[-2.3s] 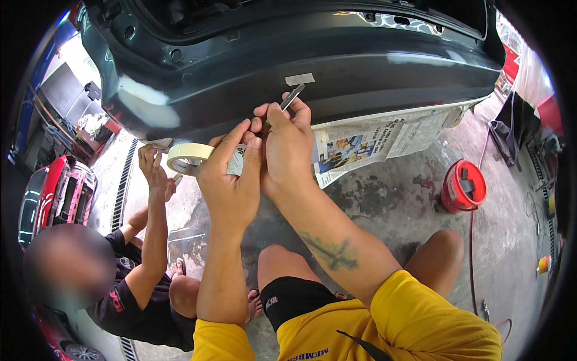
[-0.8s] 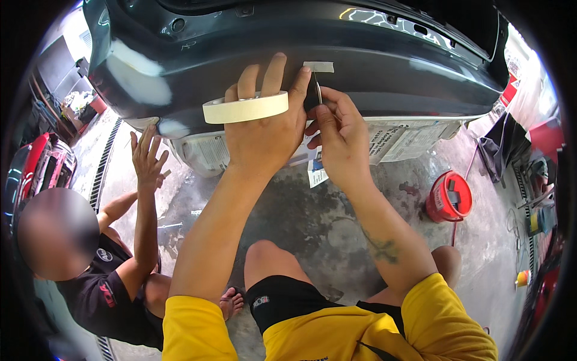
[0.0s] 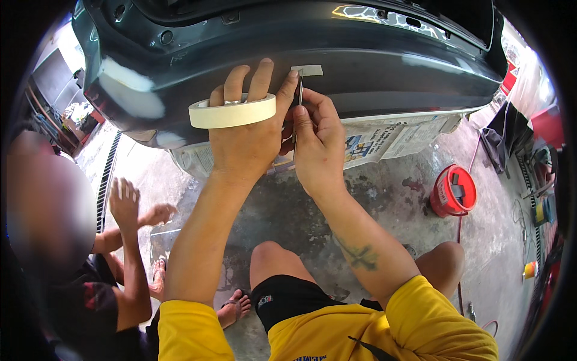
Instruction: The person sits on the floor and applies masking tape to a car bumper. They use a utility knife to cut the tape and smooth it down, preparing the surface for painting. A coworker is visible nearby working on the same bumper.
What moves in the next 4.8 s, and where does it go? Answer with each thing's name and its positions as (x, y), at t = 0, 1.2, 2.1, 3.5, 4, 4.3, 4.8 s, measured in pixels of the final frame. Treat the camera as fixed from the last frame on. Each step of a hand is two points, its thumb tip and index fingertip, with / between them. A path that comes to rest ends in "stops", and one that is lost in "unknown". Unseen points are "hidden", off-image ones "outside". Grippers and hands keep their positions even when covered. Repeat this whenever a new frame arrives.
roll of cream masking tape: (233, 112) (232, 109) (231, 109) (248, 109) (258, 110) (255, 107) (252, 106)
slim metal utility knife: (298, 108) (301, 101) (313, 101) (330, 59) (313, 55) stops
left hand: (275, 104)/(294, 75) (268, 105)/(295, 75) (263, 104)/(295, 75) (276, 112)/(306, 78) stops
right hand: (297, 107)/(292, 93) (299, 107)/(293, 96) (315, 110)/(311, 99) (357, 54)/(344, 46) (328, 39)/(313, 35) stops

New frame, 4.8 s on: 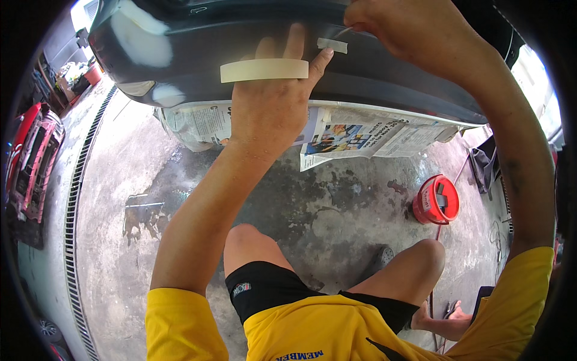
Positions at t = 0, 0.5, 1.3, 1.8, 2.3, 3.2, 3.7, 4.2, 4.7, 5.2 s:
roll of cream masking tape: (265, 72) (262, 70) (262, 69) (260, 68) (261, 67) (259, 70) (259, 70) (251, 69) (249, 53) (250, 49)
slim metal utility knife: (345, 31) (344, 30) (345, 32) (344, 30) (345, 31) (352, 34) (360, 40) (374, 81) (308, 88) (306, 85)
right hand: (363, 20)/(350, 13) (363, 18)/(351, 12) (362, 19)/(355, 13) (363, 17)/(356, 11) (364, 20)/(359, 15) (372, 26)/(369, 26) (386, 43)/(379, 33) (375, 95)/(369, 81) (309, 76)/(302, 67) (308, 74)/(301, 68)

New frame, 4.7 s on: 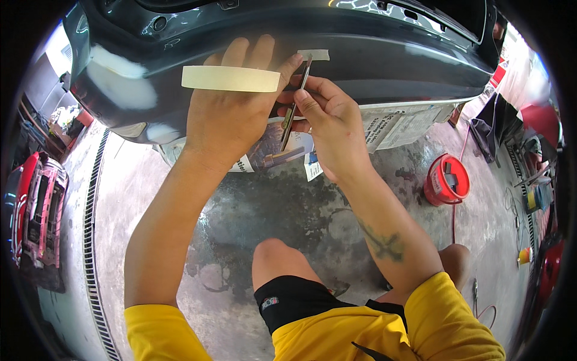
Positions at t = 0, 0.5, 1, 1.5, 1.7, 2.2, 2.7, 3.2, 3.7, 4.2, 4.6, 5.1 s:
roll of cream masking tape: (231, 79) (231, 74) (229, 75) (230, 76) (229, 77) (229, 79) (227, 78) (223, 103) (216, 101) (252, 124) (240, 109) (241, 76)
slim metal utility knife: (297, 103) (294, 100) (297, 101) (303, 105) (311, 104) (321, 91) (337, 104) (381, 167) (376, 166) (384, 162) (396, 157) (398, 159)
short strip of masking tape: (314, 55) (314, 55) (314, 55) (314, 55) (314, 55) (314, 55) (314, 55) (312, 56) (312, 56) (320, 62) (315, 73) (318, 56)
left hand: (269, 87)/(298, 60) (263, 86)/(296, 62) (264, 87)/(295, 62) (259, 87)/(296, 60) (255, 87)/(296, 60) (251, 89)/(297, 60) (277, 92)/(298, 60) (298, 67)/(292, 60) (290, 65)/(286, 63) (310, 83)/(305, 80) (312, 89)/(302, 78) (308, 69)/(315, 59)
right hand: (296, 90)/(286, 82) (295, 88)/(286, 83) (295, 87)/(287, 82) (300, 93)/(292, 84) (307, 94)/(301, 85) (321, 96)/(314, 84) (344, 122)/(340, 107) (383, 179)/(382, 165) (381, 179)/(379, 164) (387, 174)/(386, 161) (397, 170)/(396, 161) (399, 170)/(398, 161)

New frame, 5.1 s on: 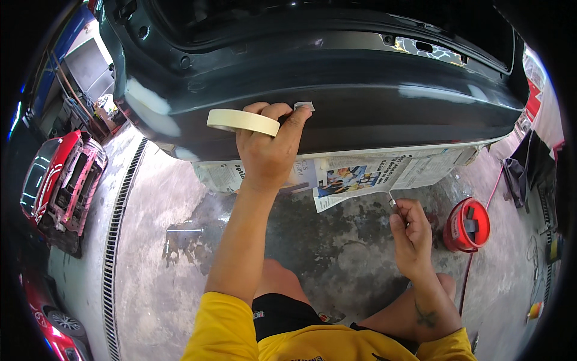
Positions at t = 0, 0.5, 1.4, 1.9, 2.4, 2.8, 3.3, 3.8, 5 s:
roll of cream masking tape: (243, 122) (230, 195) (325, 268) (324, 268) (323, 269) (323, 270) (325, 270) stops
slim metal utility knife: (395, 206) (409, 215) (324, 141) (326, 142) (323, 142) (326, 139) (350, 111) (350, 108) (359, 95)
left hand: (305, 114)/(307, 108) (272, 181)/(270, 180) (342, 262)/(344, 268) (338, 259)/(340, 266) (340, 262)/(341, 268) (341, 263)/(340, 269) (345, 265)/(344, 268) (346, 265)/(347, 268) (349, 266)/(350, 268)
right hand: (394, 217)/(394, 208) (391, 213)/(393, 206) (307, 103)/(312, 116) (309, 103)/(312, 114) (310, 104)/(314, 115) (307, 103)/(315, 113) (310, 102)/(321, 111) (309, 101)/(323, 107) (319, 102)/(334, 103)

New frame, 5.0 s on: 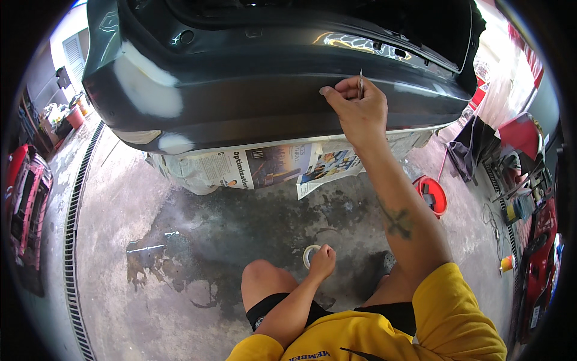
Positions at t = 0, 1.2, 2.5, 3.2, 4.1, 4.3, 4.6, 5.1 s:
slim metal utility knife: (361, 87) (356, 86) (348, 94) (332, 82) (359, 78) (364, 85) (357, 79) (346, 78)
right hand: (325, 89)/(336, 92) (322, 91)/(334, 92) (334, 95)/(340, 88) (324, 91)/(335, 82) (329, 89)/(349, 96) (333, 91)/(353, 98) (333, 89)/(353, 93) (333, 85)/(351, 85)

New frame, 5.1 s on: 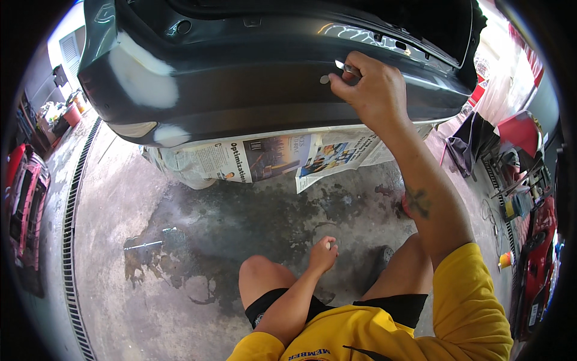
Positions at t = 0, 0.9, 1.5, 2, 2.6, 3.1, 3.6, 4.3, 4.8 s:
roll of cream masking tape: hidden hidden (354, 272) (404, 241) (398, 209) (361, 210) (286, 212) (201, 200) (181, 190)
slim metal utility knife: (346, 69) (372, 125) (414, 244) (410, 238) (405, 231) (367, 235) (303, 231) (204, 205) (188, 201)
torn piece of masking tape: hidden hidden hidden hidden hidden hidden hidden (192, 200) (173, 192)
left hand: (334, 245)/(333, 240) (338, 248)/(340, 246) (368, 277)/(366, 276) (394, 200)/(401, 199) (398, 230)/(397, 209) (360, 232)/(349, 214) (269, 215)/(268, 211) (188, 204)/(188, 204) (168, 194)/(169, 192)
right hand: (333, 76)/(352, 76) (345, 127)/(362, 132) (413, 257)/(415, 241) (418, 243)/(405, 230) (392, 235)/(393, 213) (361, 233)/(356, 216) (289, 234)/(281, 214) (195, 197)/(202, 199) (178, 187)/(187, 195)

